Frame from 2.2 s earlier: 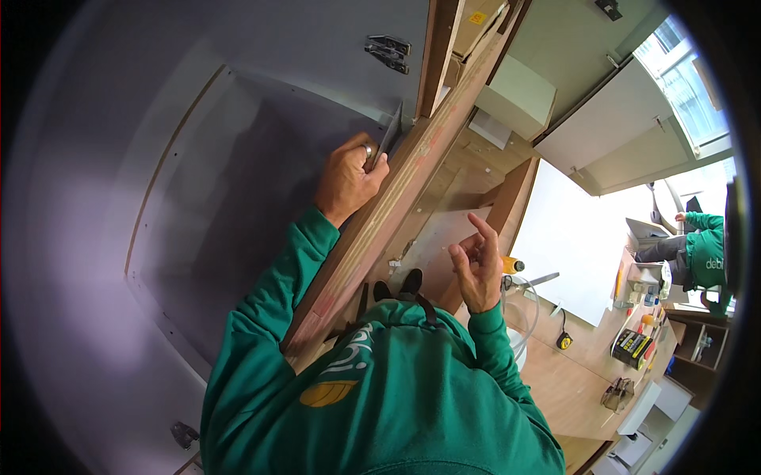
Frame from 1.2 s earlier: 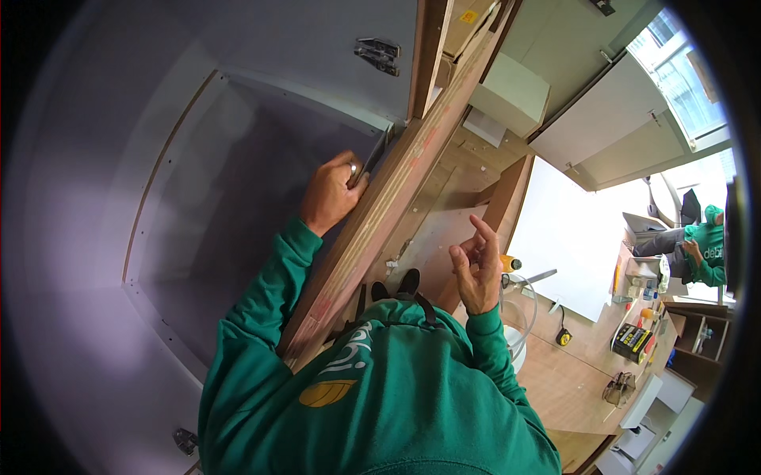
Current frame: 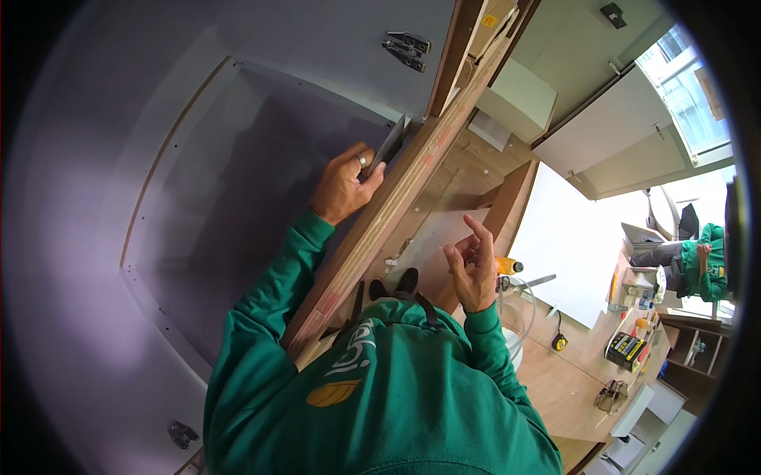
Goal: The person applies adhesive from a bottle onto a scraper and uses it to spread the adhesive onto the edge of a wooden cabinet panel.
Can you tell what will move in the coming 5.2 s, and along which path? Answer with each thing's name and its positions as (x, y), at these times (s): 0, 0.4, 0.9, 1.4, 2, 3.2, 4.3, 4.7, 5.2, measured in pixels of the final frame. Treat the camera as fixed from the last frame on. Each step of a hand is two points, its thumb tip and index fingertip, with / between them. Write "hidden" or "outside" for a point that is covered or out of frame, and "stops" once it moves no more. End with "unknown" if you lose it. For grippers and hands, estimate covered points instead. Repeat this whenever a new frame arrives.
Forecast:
dark metal scraper: (388, 147) (393, 134) (393, 139) (396, 136) (400, 130) (394, 134) (297, 175) (407, 250) (473, 270)
left hand: (381, 166)/(367, 168) (392, 153)/(372, 162) (390, 160)/(369, 173) (392, 159)/(375, 173) (395, 151)/(375, 164) (389, 155)/(366, 166) (298, 201)/(292, 191) (387, 268)/(379, 269) (460, 285)/(454, 283)
right hand: (449, 249)/(469, 219) (446, 250)/(464, 220) (455, 248)/(475, 219) (444, 248)/(464, 215) (456, 251)/(477, 220) (454, 254)/(476, 223) (459, 273)/(471, 258) (484, 271)/(504, 273) (485, 259)/(501, 257)

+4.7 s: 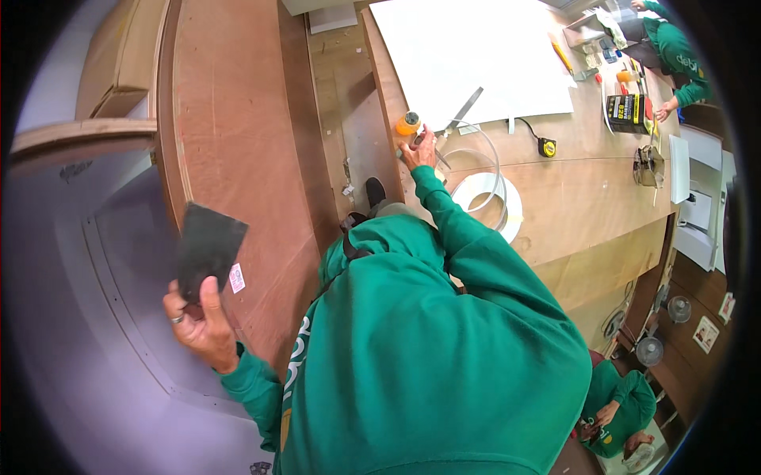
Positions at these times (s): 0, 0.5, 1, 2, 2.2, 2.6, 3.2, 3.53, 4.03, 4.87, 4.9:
dark metal scraper: (208, 249) (264, 209) (278, 191) (241, 4) (241, 1) outside outside outside hidden outside outside
plastic bottle of amber adhesive: (408, 123) (404, 122) (410, 126) (341, 43) (338, 27) (321, 2) outside outside outside (571, 17) (574, 19)
left hand: (203, 279)/(195, 288) (263, 239)/(251, 245) (291, 190)/(278, 190) (241, 44)/(232, 47) (238, 40)/(228, 46) outside/(230, 2) outside outside unknown
right hand: (401, 142)/(424, 127) (394, 130)/(409, 114) (400, 127)/(419, 110) (342, 64)/(352, 51) (338, 49)/(349, 36) (316, 25)/(324, 21) outside outside outside (556, 19)/(560, 32) (559, 22)/(562, 35)

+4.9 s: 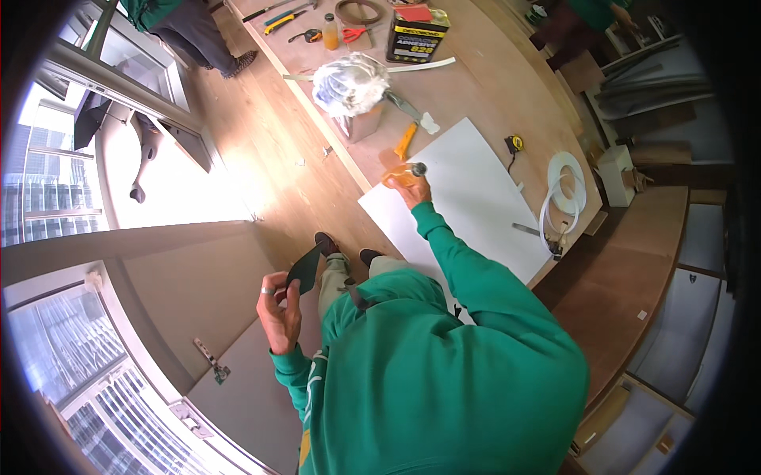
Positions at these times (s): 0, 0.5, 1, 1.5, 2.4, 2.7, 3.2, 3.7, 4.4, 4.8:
dark metal scraper: (303, 271) (257, 164) (316, 108) (426, 59) (401, 124) (409, 116) (403, 109) stops
plastic bottle of amber adhesive: (403, 175) (429, 122) (436, 105) stops
left hand: (295, 284)/(289, 281) (246, 187)/(242, 183) (279, 131)/(278, 126) (374, 100)/(387, 90) (276, 166)/(284, 156) (271, 167)/(280, 156) (305, 169)/(316, 160) (346, 209)/(354, 201) stops
right hand: (392, 183)/(402, 172) (419, 128)/(430, 127) (426, 107)/(440, 112) (413, 158)/(417, 157) (401, 143)/(406, 142) (406, 126)/(410, 123) (435, 176)/(439, 172) (523, 214)/(528, 218) (525, 199)/(526, 201) (519, 192)/(520, 190)

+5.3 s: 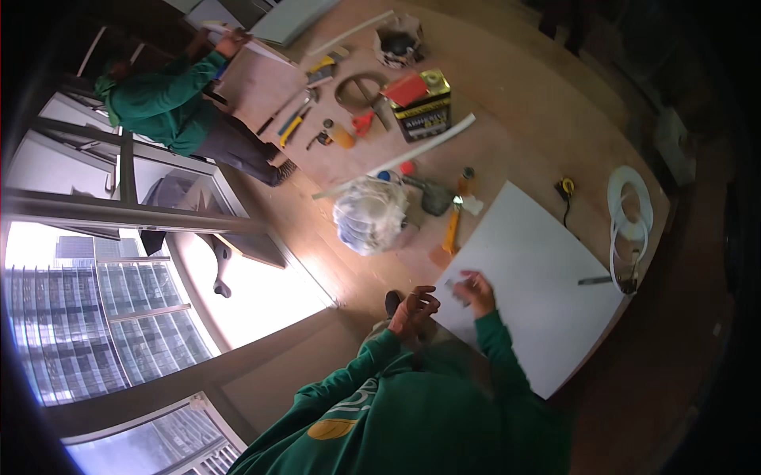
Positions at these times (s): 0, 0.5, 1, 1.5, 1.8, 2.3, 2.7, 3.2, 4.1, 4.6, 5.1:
plastic bottle of amber adhesive: (465, 183) (465, 183) (465, 183) (465, 183) (464, 186) (474, 184) (458, 264) (352, 331) (374, 407) (332, 404) (322, 390)
short white edge-banding strip: (452, 286) (358, 311) (316, 298) (308, 279) (319, 261) (327, 234) (332, 241) (285, 277) (336, 343) (303, 335) (284, 327)
short white edge-banding strip: (460, 299) (408, 300) (420, 245) stops
left hand: (435, 306)/(433, 293) (366, 294)/(367, 291) (330, 292)/(333, 293) (317, 281)/(328, 277) (321, 269)/(332, 263) (328, 246)/(335, 247) (334, 245)/(345, 244) (310, 273)/(318, 270) (356, 331)/(368, 332) (340, 326)/(341, 321) (325, 329)/(328, 324)
right hand: (460, 285)/(464, 274) (412, 284)/(413, 279) (465, 239)/(471, 237) (471, 208)/(472, 208) (488, 187)/(471, 179) (487, 185)/(483, 174) (497, 267)/(492, 248) (409, 351)/(420, 317) (423, 427)/(451, 393) (368, 433)/(418, 412) (348, 423)/(404, 404)

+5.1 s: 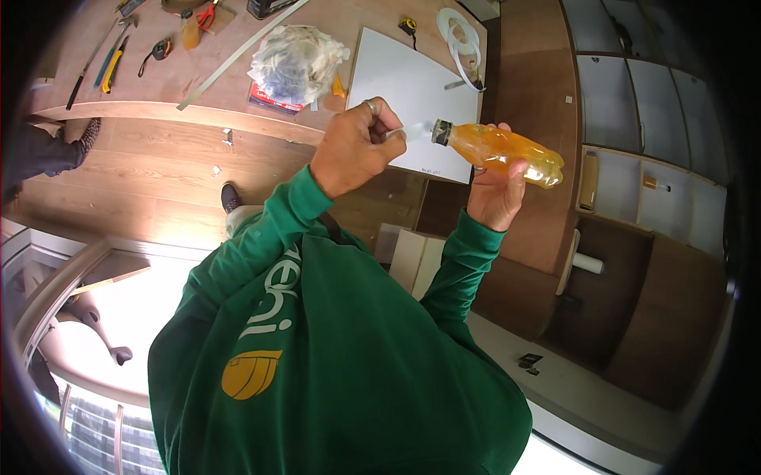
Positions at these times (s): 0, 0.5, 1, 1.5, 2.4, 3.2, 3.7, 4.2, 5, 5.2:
plastic bottle of amber adhesive: (501, 151) (502, 153) (503, 144) (491, 144) (511, 129) (459, 119) (476, 123) (462, 121) stops
short white edge-banding strip: (410, 131) (414, 124) (402, 120) (399, 115) (393, 113) (397, 92) (384, 95) (383, 87) stops
left hand: (402, 138)/(392, 137) (402, 130)/(395, 129) (387, 126)/(380, 127) (390, 119)/(382, 122) (367, 118)/(363, 119) (371, 114)/(366, 110) (369, 119)/(363, 115) (363, 119)/(361, 114) (368, 111)/(357, 100) (366, 112)/(355, 100)
right hand: (526, 164)/(520, 134) (484, 153)/(514, 129) (472, 147)/(507, 126) (453, 146)/(489, 120) (511, 129)/(516, 113) (489, 131)/(469, 107) (452, 131)/(479, 103) (429, 132)/(457, 97) (426, 131)/(447, 102) (420, 134)/(439, 107)

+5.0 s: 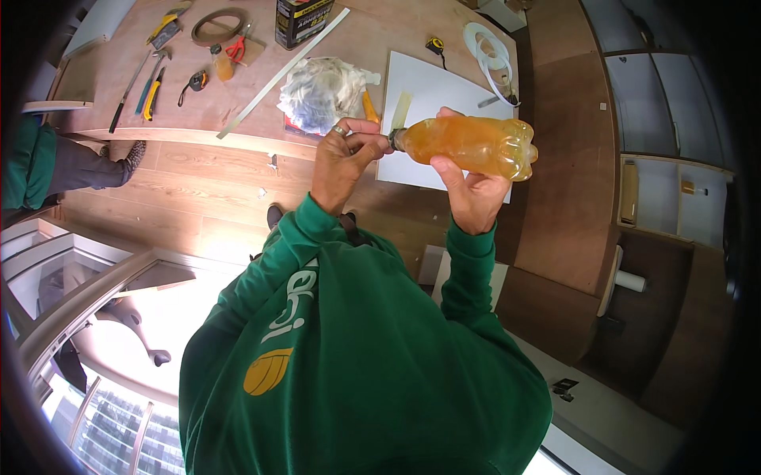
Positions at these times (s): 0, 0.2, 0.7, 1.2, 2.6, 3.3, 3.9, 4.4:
plastic bottle of amber adhesive: (465, 146) (463, 148) (451, 155) (452, 162) (417, 167) (478, 171) (465, 157) (461, 161)
short white edge-banding strip: (400, 114) (401, 116) (397, 123) (240, 111) (237, 98) stops
short white edge-banding strip: hidden hidden hidden hidden hidden (335, 133) (355, 151) (384, 160)
left hand: (383, 142)/(374, 131) (383, 143)/(373, 131) (375, 143)/(366, 134) (234, 132)/(227, 126) (245, 161)/(248, 158) (343, 142)/(329, 142) (352, 159)/(345, 157) (370, 166)/(364, 169)
right hand: (432, 160)/(450, 129) (427, 164)/(443, 135) (415, 173)/(426, 149) (477, 170)/(460, 150) (447, 171)/(429, 159) (495, 170)/(480, 162) (481, 155)/(464, 149) (485, 161)/(467, 148)

